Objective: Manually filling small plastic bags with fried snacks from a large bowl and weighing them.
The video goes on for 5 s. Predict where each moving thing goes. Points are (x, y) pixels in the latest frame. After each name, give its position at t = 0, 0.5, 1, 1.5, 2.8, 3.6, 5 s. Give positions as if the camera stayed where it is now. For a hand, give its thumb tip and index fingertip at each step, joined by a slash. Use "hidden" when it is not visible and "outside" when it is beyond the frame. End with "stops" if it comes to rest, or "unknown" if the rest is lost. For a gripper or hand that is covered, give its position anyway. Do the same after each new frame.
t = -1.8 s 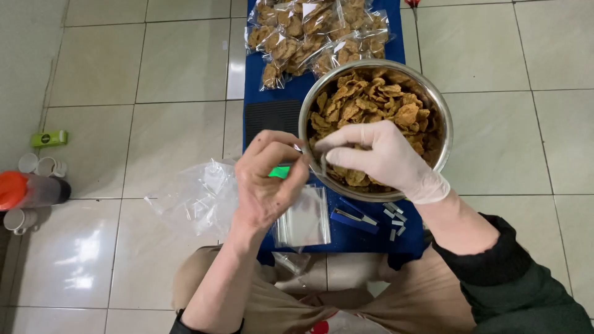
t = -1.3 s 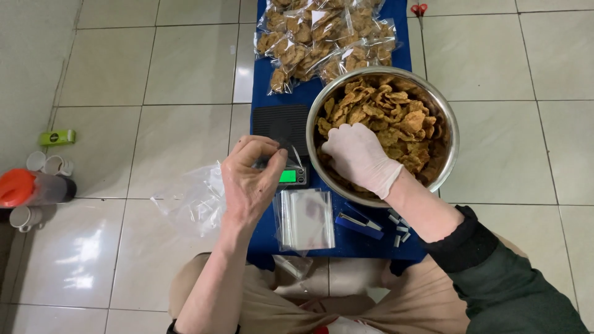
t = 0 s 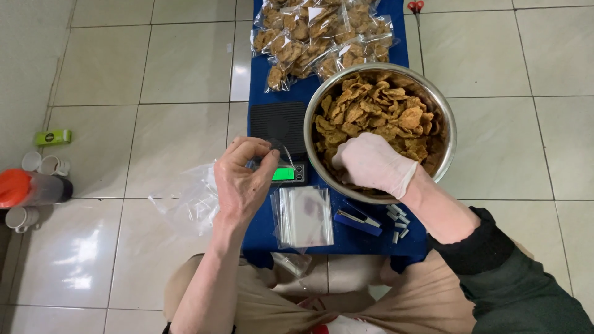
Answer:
small clear plastic bag: (279, 158) (278, 158) (279, 157) (277, 158) (289, 168) (304, 171) (314, 182)
small handful of fried chips: hidden hidden hidden hidden (361, 160) (324, 151) (325, 168)
left hand: (274, 153)/(271, 159) (271, 152)/(271, 159) (271, 153)/(272, 159) (271, 155)/(269, 161) (288, 161)/(285, 167) (302, 164)/(299, 169) (323, 181)/(316, 151)
right hand: (338, 181)/(343, 169) (346, 150)/(349, 149) (359, 153)/(363, 155) (370, 146)/(364, 145) (362, 165)/(352, 157) (331, 155)/(325, 137) (328, 178)/(324, 156)

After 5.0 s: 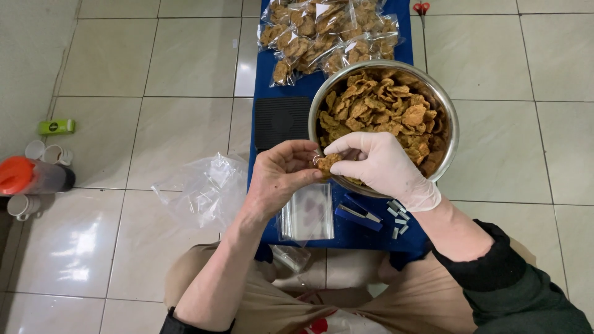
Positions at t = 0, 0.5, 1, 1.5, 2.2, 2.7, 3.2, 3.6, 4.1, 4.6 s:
small clear plastic bag: (317, 176) (316, 178) (318, 181) (317, 186) (321, 192) (336, 192) (342, 196) (336, 191) (317, 177) (327, 179)
small handful of fried chips: (329, 163) (326, 166) (334, 164) (335, 164) (325, 177) (336, 178) (341, 177) (359, 134) (356, 135) (343, 159)
left hand: (327, 176)/(320, 146) (329, 188)/(325, 147) (327, 186)/(327, 158) (325, 166)/(322, 147) (329, 159)/(327, 161) (338, 175)/(338, 148) (345, 183)/(339, 163) (331, 167)/(326, 149) (324, 177)/(303, 124) (323, 184)/(315, 129)
right hand: (331, 173)/(328, 151) (337, 164)/(334, 150) (349, 157)/(347, 142) (354, 155)/(348, 142) (338, 166)/(335, 155) (347, 163)/(343, 150) (348, 160)/(342, 148) (366, 133)/(366, 115) (365, 136)/(364, 115) (355, 149)/(347, 151)

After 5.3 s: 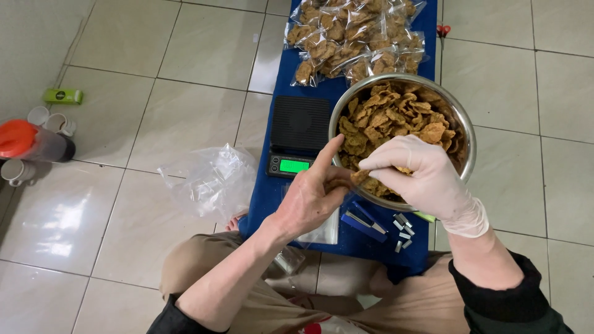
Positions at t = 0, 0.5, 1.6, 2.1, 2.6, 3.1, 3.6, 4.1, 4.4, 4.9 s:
small clear plastic bag: (345, 186) (347, 197) (345, 194) (346, 188) (338, 169) (324, 149) (340, 160) (351, 173) (356, 181) (345, 162)
small handful of fried chips: (360, 176) (355, 174) (346, 188) (347, 186) (338, 170) (319, 155) (332, 161) (334, 162) (336, 163) (339, 164)
fried chip: hidden hidden hidden hidden hidden hidden (380, 144) (371, 164) (359, 177) hidden
left hand: (342, 191)/(342, 136) (351, 195)/(349, 143) (346, 196)/(349, 168) (350, 200)/(359, 175) (336, 179)/(341, 159) (331, 165)/(329, 143) (336, 172)/(340, 149) (336, 181)/(349, 160) (353, 198)/(361, 172) (347, 185)/(347, 161)
right hand: (369, 169)/(359, 170) (363, 168)/(354, 159) (363, 195)/(354, 179) (362, 178)/(356, 173) (409, 151)/(402, 143) (352, 166)/(362, 167) (394, 141)/(386, 134) (387, 159)/(380, 159) (370, 173)/(369, 173) (388, 143)/(380, 133)

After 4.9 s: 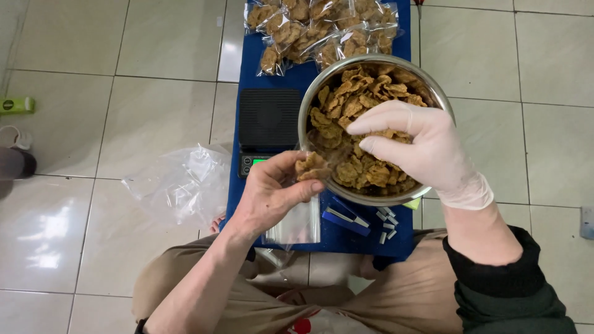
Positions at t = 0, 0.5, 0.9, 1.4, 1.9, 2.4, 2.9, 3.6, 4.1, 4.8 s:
small clear plastic bag: (317, 163) (294, 144) (316, 154) (336, 177) (339, 178) (331, 182) (325, 185) (322, 185) (257, 117) (264, 117)
small handful of fried chips: (311, 167) (294, 150) (309, 161) (324, 181) hidden hidden hidden hidden (258, 116) (265, 117)
fried chip: hidden hidden (359, 143) (354, 163) (344, 176) hidden hidden hidden hidden hidden
left hand: (321, 189)/(320, 162) (307, 164)/(306, 148) (321, 181)/(319, 157) (333, 202)/(335, 171) (338, 201)/(343, 178) (342, 198)/(346, 171) (332, 174)/(333, 167) (313, 166)/(310, 160) (232, 115)/(227, 118) (242, 122)/(241, 121)
right hand: (362, 140)/(352, 130) (362, 160)/(351, 163) (366, 137)/(361, 135) (369, 150)/(367, 154) (358, 168)/(342, 155) (341, 182)/(334, 185) (338, 175)/(325, 176) (336, 164)/(327, 141) (391, 127)/(383, 109) (376, 146)/(369, 130)

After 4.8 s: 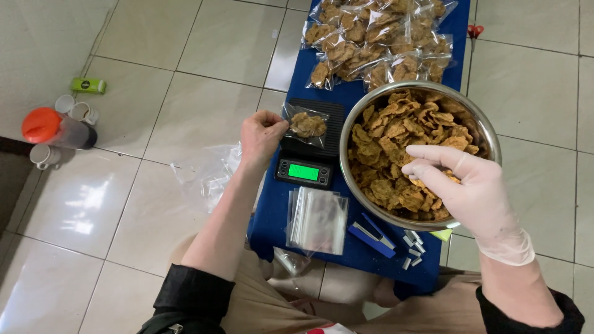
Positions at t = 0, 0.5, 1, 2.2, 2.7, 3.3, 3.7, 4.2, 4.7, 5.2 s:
small clear plastic bag: (306, 125) (304, 126) (304, 126) (294, 127) (360, 175) (365, 173) (321, 143) (318, 141) (320, 142) (315, 145)
small handful of fried chips: (307, 125) (304, 126) (304, 126) (294, 127) hidden hidden hidden hidden hidden hidden
left hand: (285, 127)/(284, 126) (280, 120)/(260, 113) (276, 122)/(257, 113) (271, 128)/(279, 123) (343, 167)/(345, 171) (372, 187)/(375, 161) (330, 160)/(327, 136) (324, 157)/(321, 135) (329, 159)/(327, 137) (324, 161)/(323, 140)
right hand: (415, 167)/(409, 151) (417, 165)/(411, 150) (421, 164)/(414, 148) (419, 170)/(412, 156) (381, 181)/(381, 143) (390, 162)/(381, 152) (368, 175)/(354, 170) (389, 189)/(387, 192) (360, 175)/(346, 175) (364, 162)/(364, 172)

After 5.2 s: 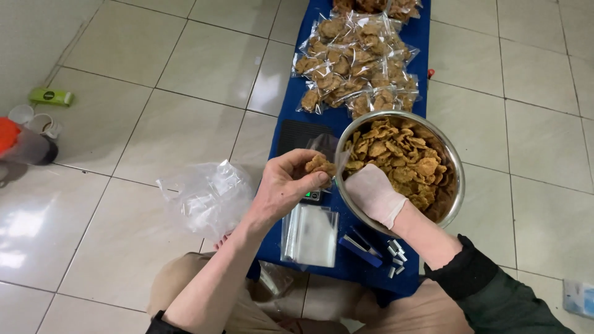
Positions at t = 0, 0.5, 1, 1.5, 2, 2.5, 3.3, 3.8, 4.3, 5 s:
small clear plastic bag: (322, 161) (319, 165) (340, 180) (362, 185) (364, 186) (369, 190) (368, 187) (372, 187) (364, 194) (363, 200)
left hand: (330, 176)/(327, 157) (328, 173)/(326, 158) (343, 195)/(344, 175) (357, 203)/(359, 180) (365, 199)/(367, 180) (372, 206)/(373, 180) (375, 194)/(375, 174) (381, 200)/(378, 179) (365, 200)/(374, 183) (369, 193)/(368, 189)
right hand: (352, 180)/(351, 189) (348, 178)/(352, 191) (361, 192)/(357, 186) (377, 184)/(370, 169) (401, 180)/(392, 174) (387, 199)/(373, 180) (378, 184)/(377, 185) (385, 172)/(386, 180) (380, 193)/(377, 184) (374, 182)/(377, 173)

